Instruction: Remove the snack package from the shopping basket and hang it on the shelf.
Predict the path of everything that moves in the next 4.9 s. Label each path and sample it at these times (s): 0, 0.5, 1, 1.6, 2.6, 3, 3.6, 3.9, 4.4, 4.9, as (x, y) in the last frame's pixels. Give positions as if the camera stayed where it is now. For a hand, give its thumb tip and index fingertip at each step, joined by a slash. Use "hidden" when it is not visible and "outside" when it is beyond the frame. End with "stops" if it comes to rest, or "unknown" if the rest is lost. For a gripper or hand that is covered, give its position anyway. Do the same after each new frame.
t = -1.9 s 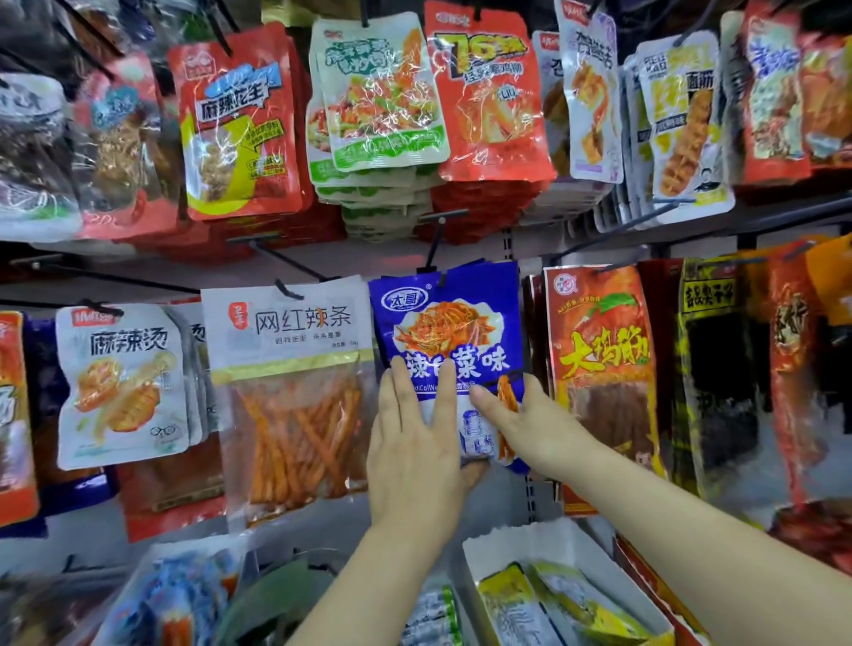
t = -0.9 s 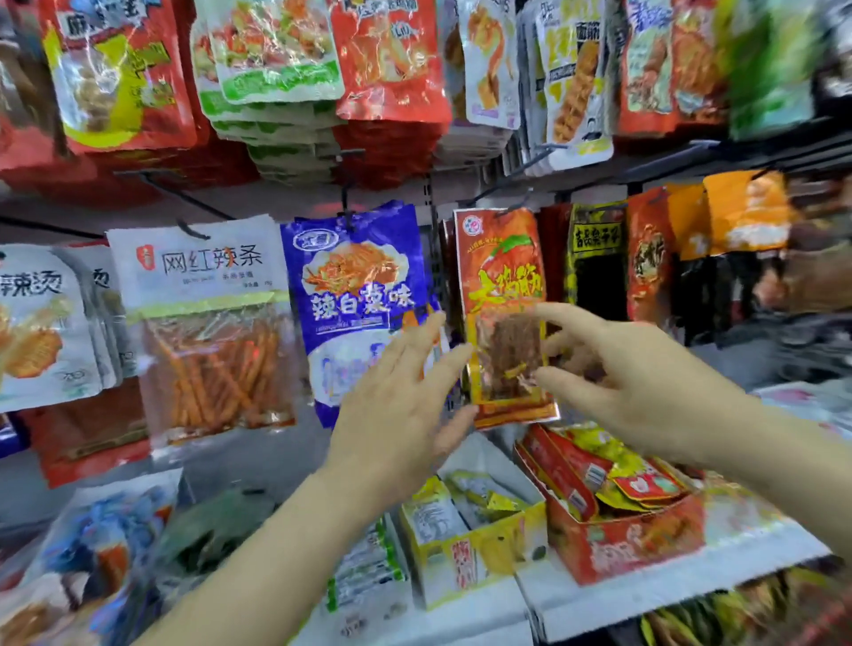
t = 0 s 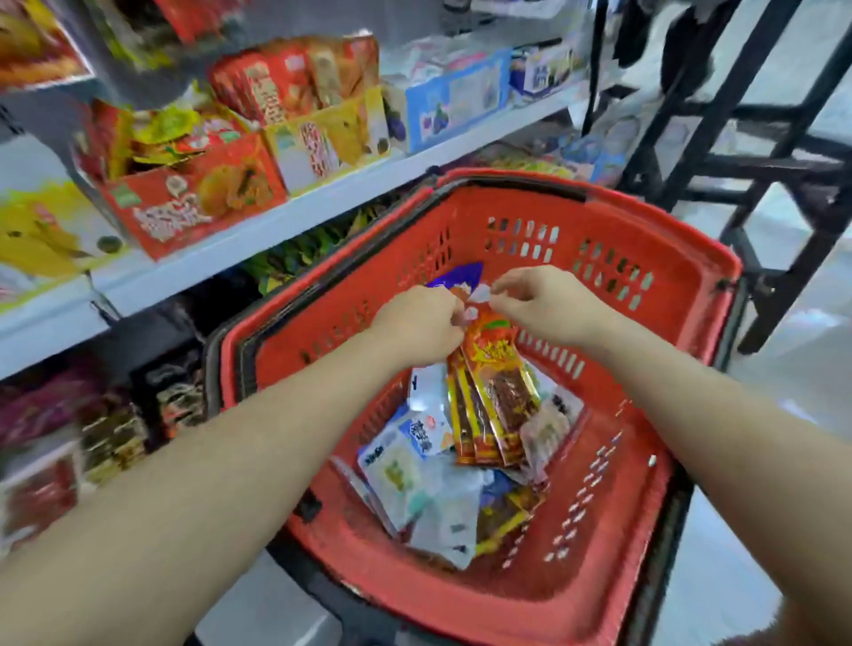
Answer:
blue and white konjac snack packet: hidden hidden hidden (556, 264) (545, 265) (487, 326) (454, 345) (434, 352) (416, 306) (380, 359)
white snack pouch with green label: hidden hidden (487, 352) (507, 270) (533, 310) (520, 271) (457, 271) (443, 277) (485, 231) (430, 282)
left hand: (457, 323)/(458, 326) (423, 491)/(455, 492) (466, 379)/(452, 362) (513, 305)/(530, 270) (438, 411)/(431, 397) (396, 320)/(393, 306) (382, 243)/(374, 226) (378, 239)/(371, 166) (366, 181)/(357, 178) (418, 234)/(422, 203)
right hand: (488, 302)/(488, 301) (488, 344)/(477, 340) (493, 369)/(503, 307) (495, 283)/(525, 229) (528, 297)/(522, 260) (509, 276)/(528, 212) (463, 296)/(446, 270) (441, 295)/(434, 270) (473, 234)/(457, 223) (415, 282)/(407, 246)

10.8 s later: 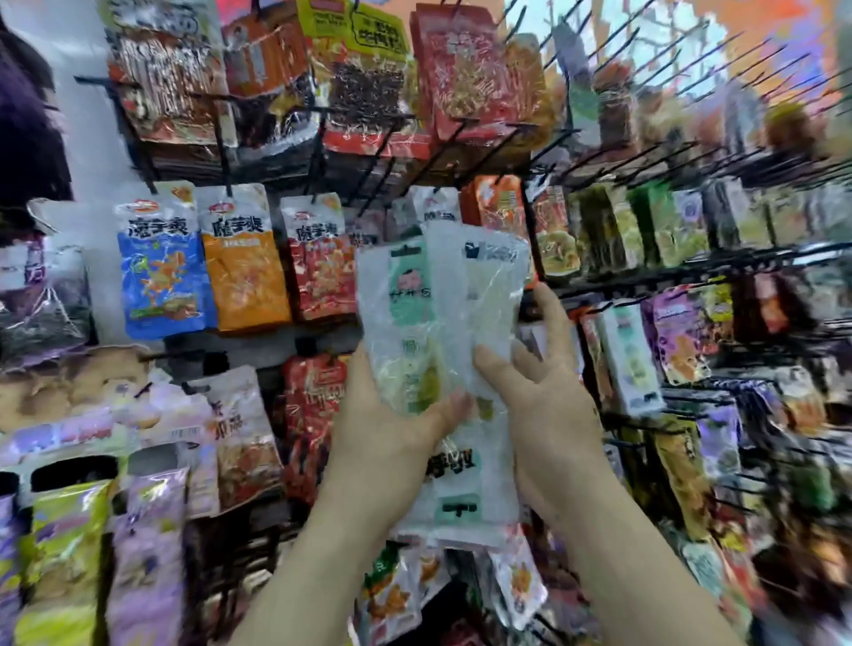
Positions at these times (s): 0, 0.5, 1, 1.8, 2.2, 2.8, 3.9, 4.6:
white snack pouch with green label: (423, 366) (770, 441) (766, 416) (692, 351) (682, 350) (647, 356) (713, 350) hidden
white snack pouch with green label: hidden hidden hidden (763, 315) (760, 320) (760, 332) (704, 300) (706, 329)
white snack pouch with green label: hidden hidden hidden (749, 398) (762, 388) (767, 388) (772, 383) (723, 352)
left hand: (479, 397)/(424, 325) (791, 453)/(713, 404) (736, 372)/(697, 366) (661, 286)/(657, 288) (644, 295)/(657, 297) (622, 308)/(617, 294) (695, 303)/(683, 300) (736, 316)/(673, 298)

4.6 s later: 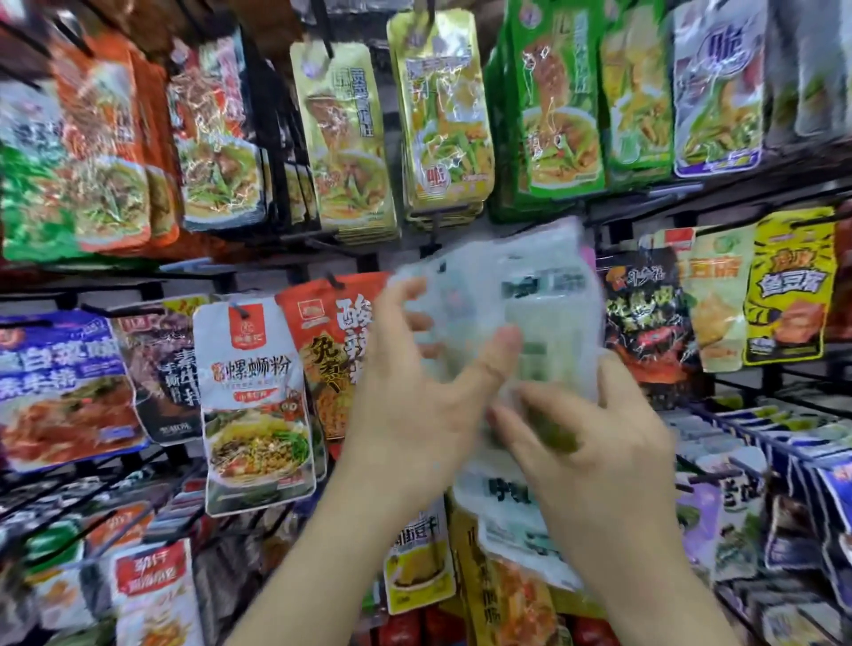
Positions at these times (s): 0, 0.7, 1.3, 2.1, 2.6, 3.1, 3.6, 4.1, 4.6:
white snack pouch with green label: (459, 346) (427, 393) (468, 377) (465, 368) (464, 346) stops
white snack pouch with green label: (539, 400) (571, 443) (537, 420) (610, 431) (578, 459) (406, 296) (384, 574) (320, 391) outside
white snack pouch with green label: hidden (566, 270) (599, 265) (641, 258) (633, 632) hidden hidden hidden (644, 595)
left hand: (521, 328)/(434, 267) (394, 319)/(410, 295) (446, 247)/(439, 248) (418, 289)/(418, 237) unknown
right hand: (493, 391)/(501, 399) (548, 394)/(526, 395) (481, 382)/(502, 439) (582, 380)/(604, 332) (598, 376)/(576, 336) (486, 415)/(519, 385) outside/(400, 524) outside/(472, 596) outside/(558, 572)

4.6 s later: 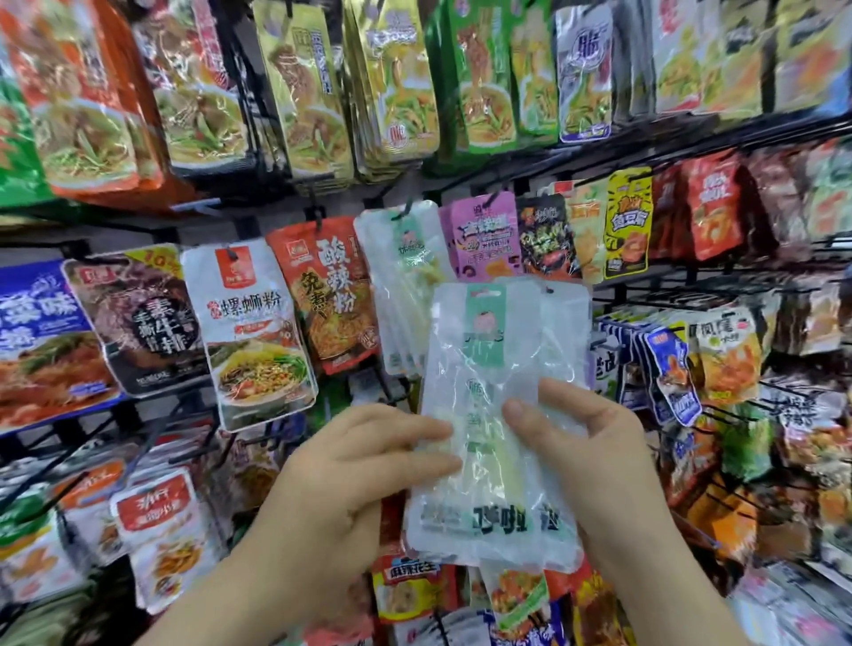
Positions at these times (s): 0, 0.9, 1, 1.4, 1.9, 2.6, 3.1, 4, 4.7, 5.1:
white snack pouch with green label: (479, 424) (446, 293) (440, 286) (438, 292) (414, 292) (409, 213) hidden hidden hidden hidden
white snack pouch with green label: (546, 400) (502, 271) (497, 266) (488, 269) (517, 296) (455, 324) (425, 283) (417, 299) (418, 212) hidden
white snack pouch with green label: (570, 360) (551, 225) (543, 216) (526, 231) (577, 228) (521, 266) (508, 287) (505, 287) (451, 307) (443, 312)
left hand: (406, 441)/(456, 447) (418, 190)/(420, 187) (413, 181)/(412, 176) (397, 206)/(407, 186) (374, 242)/(380, 206) (438, 286)/(435, 269) (409, 192)/(416, 190) (405, 221)/(397, 188) (409, 262)/(397, 222) (416, 202)/(424, 203)
right hand: (508, 413)/(522, 374) (467, 292)/(478, 250) (460, 285)/(471, 242) (455, 295)/(465, 252) (521, 292)/(536, 240) (470, 324)/(475, 287) (493, 306)/(496, 243) (493, 309)/(510, 223) (472, 308)/(483, 237) (441, 320)/(457, 235)

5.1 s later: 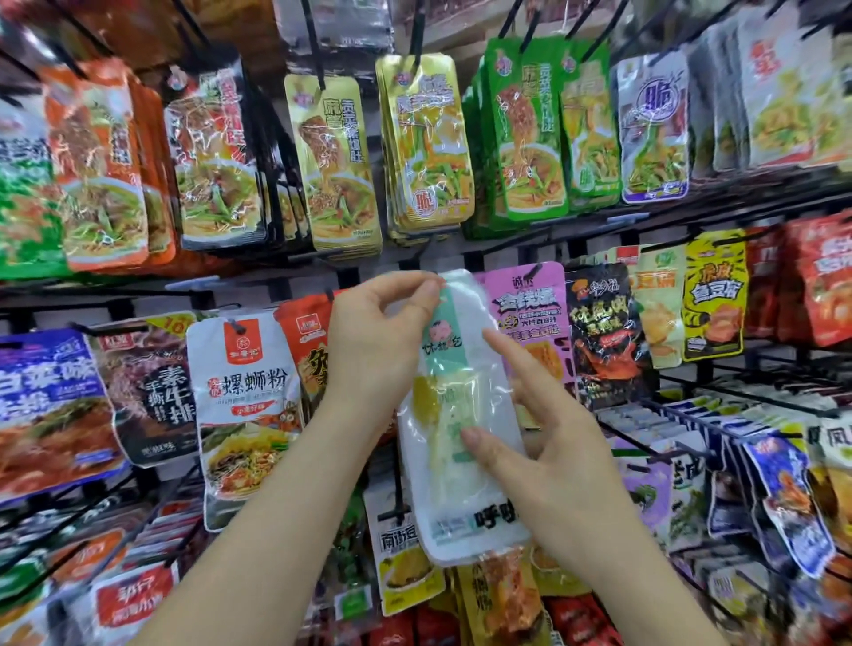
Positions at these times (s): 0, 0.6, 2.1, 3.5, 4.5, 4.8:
white snack pouch with green label: (459, 420) (451, 389) (454, 373) (441, 362) hidden hidden
left hand: (439, 279)/(448, 280) (450, 257)/(452, 262) (457, 388)/(418, 297) (434, 422)/(438, 399) outside outside
right hand: (459, 427)/(479, 327) (456, 391)/(477, 318) (426, 288)/(427, 253) (510, 410)/(492, 401) unknown

